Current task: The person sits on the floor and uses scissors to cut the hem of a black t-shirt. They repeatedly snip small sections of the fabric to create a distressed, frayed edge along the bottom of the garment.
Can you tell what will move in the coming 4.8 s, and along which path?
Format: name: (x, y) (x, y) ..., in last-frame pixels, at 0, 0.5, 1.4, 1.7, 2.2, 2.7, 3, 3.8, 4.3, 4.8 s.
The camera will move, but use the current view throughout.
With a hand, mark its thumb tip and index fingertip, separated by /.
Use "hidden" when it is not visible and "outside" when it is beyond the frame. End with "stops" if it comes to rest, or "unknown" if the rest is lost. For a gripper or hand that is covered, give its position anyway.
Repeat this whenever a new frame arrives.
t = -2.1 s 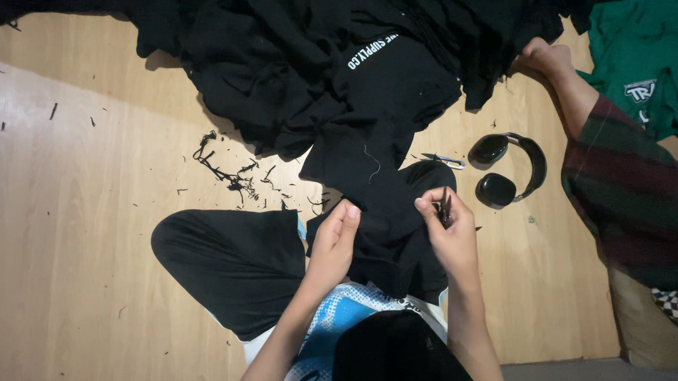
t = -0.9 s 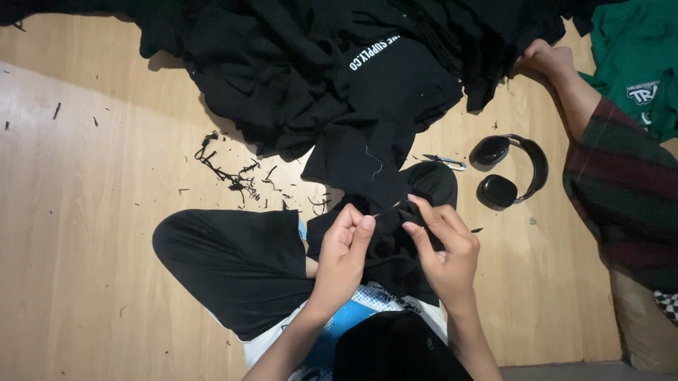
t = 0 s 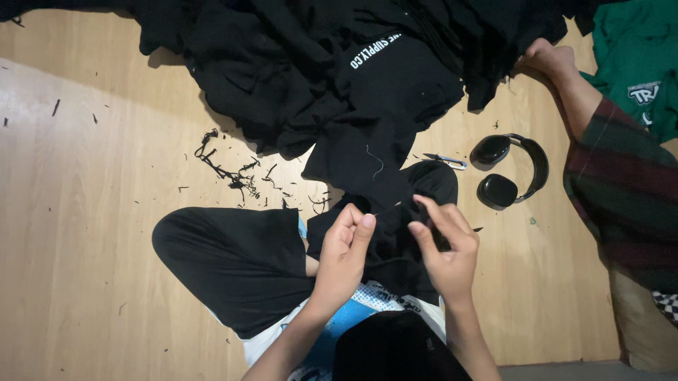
black thread snips: (416, 214) (412, 214) (423, 217) (437, 227) (437, 228) (421, 276) (435, 239) (449, 233) (423, 242) (418, 245)
left hand: (365, 217)/(366, 240) (369, 221)/(367, 243) (363, 215)/(364, 237) (385, 223)/(372, 227) (371, 228)/(378, 224) (369, 217)/(376, 224) (380, 232)/(389, 235) (390, 247)/(394, 233) (392, 244)/(391, 243) (395, 258)/(395, 246)
right hand: (411, 220)/(417, 197) (406, 221)/(411, 201) (422, 220)/(419, 204) (409, 211)/(411, 211) (414, 215)/(422, 199) (396, 269)/(389, 255) (406, 236)/(414, 202) (420, 226)/(419, 218) (415, 248)/(410, 216) (414, 257)/(402, 230)

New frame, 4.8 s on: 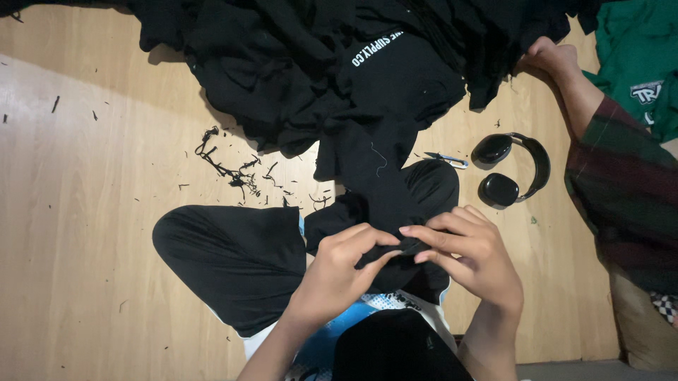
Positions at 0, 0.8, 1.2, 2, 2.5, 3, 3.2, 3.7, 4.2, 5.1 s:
black thread snips: (420, 244) (417, 246) (414, 243) (415, 245) (434, 231) (496, 216) (491, 224) (477, 231) (454, 245) (421, 254)
left hand: (397, 257)/(397, 245) (398, 257)/(401, 246) (395, 251)/(399, 240) (396, 255)/(386, 231) (400, 248)/(384, 220) (359, 225)/(354, 222) (403, 250)/(406, 203) (365, 242)/(393, 237) (398, 258)/(398, 239) (399, 259)/(404, 249)
right hand: (415, 256)/(404, 230) (413, 254)/(405, 234) (413, 249)/(405, 230) (410, 254)/(402, 234) (404, 250)/(409, 226) (462, 203)/(459, 220) (459, 217)/(449, 224) (448, 234)/(445, 223) (415, 248)/(417, 242) (425, 260)/(415, 240)

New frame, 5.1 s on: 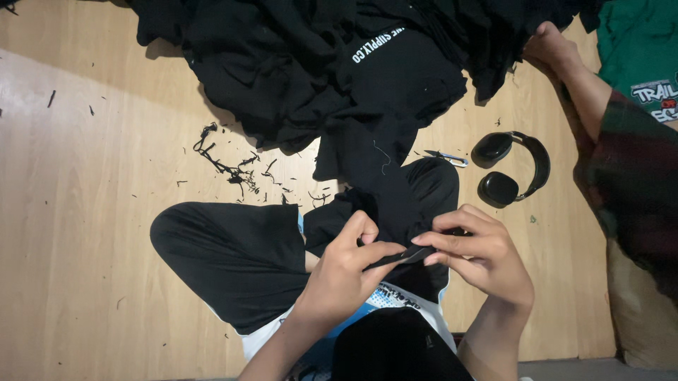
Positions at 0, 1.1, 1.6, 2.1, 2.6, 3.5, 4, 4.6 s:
black thread snips: (422, 252) (419, 251) (425, 249) (421, 253) (420, 252) (446, 235) (461, 232) (422, 247)
left hand: (400, 257)/(405, 247) (395, 256)/(402, 247) (399, 257)/(403, 246) (400, 255)/(404, 248) (401, 253)/(406, 250) (382, 256)/(403, 219) (403, 259)/(409, 225) (398, 252)/(405, 239)
right hand: (426, 258)/(416, 238) (422, 255)/(413, 236) (425, 257)/(418, 235) (424, 261)/(413, 238) (423, 260)/(412, 238) (424, 228)/(420, 223) (437, 224)/(434, 218) (417, 255)/(414, 230)

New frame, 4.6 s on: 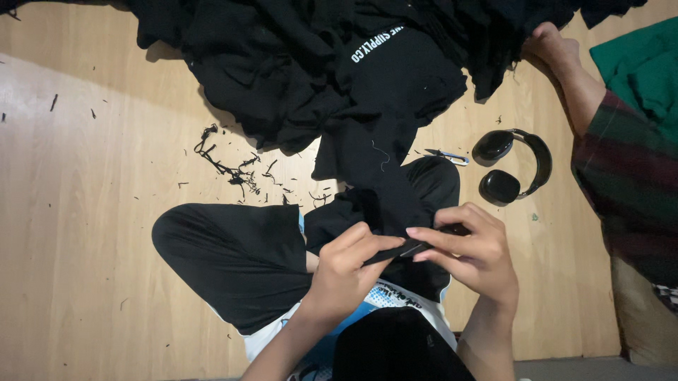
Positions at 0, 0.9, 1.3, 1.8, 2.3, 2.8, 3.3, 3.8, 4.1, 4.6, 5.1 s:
black thread snips: (421, 247) (417, 248) (416, 250) (438, 234) (454, 242) (426, 243) (411, 240) (410, 240) (430, 234) (448, 247) (431, 241)
left hand: (397, 251)/(402, 239) (395, 253)/(402, 242) (399, 254)/(404, 243) (381, 248)/(396, 225) (395, 252)/(397, 234) (399, 251)/(401, 238) (392, 248)/(397, 233) (394, 246)/(399, 233) (397, 249)/(402, 234) (385, 247)/(398, 235) (391, 248)/(399, 236)
right hand: (415, 254)/(412, 229) (416, 253)/(409, 235) (416, 252)/(410, 238) (437, 217)/(428, 221) (425, 230)/(423, 228) (417, 249)/(416, 224) (412, 241)/(408, 223) (413, 240)/(408, 226) (409, 256)/(419, 199) (424, 237)/(426, 228) (419, 244)/(427, 223)

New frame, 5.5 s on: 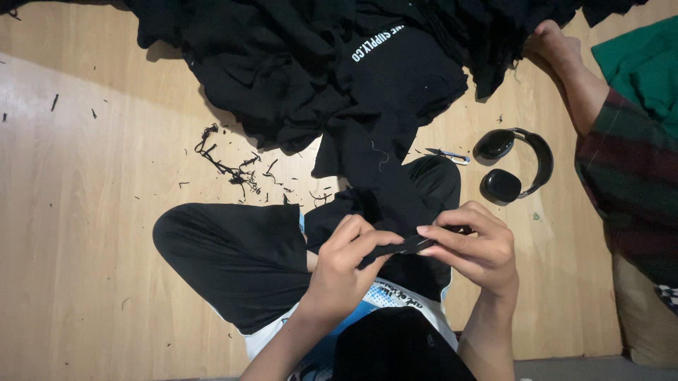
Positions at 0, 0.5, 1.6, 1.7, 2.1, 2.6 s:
left hand: (395, 251)/(400, 237) (397, 252)/(401, 240) (386, 243)/(398, 240) (380, 245)/(399, 240) (390, 247)/(401, 239) (391, 247)/(402, 241)

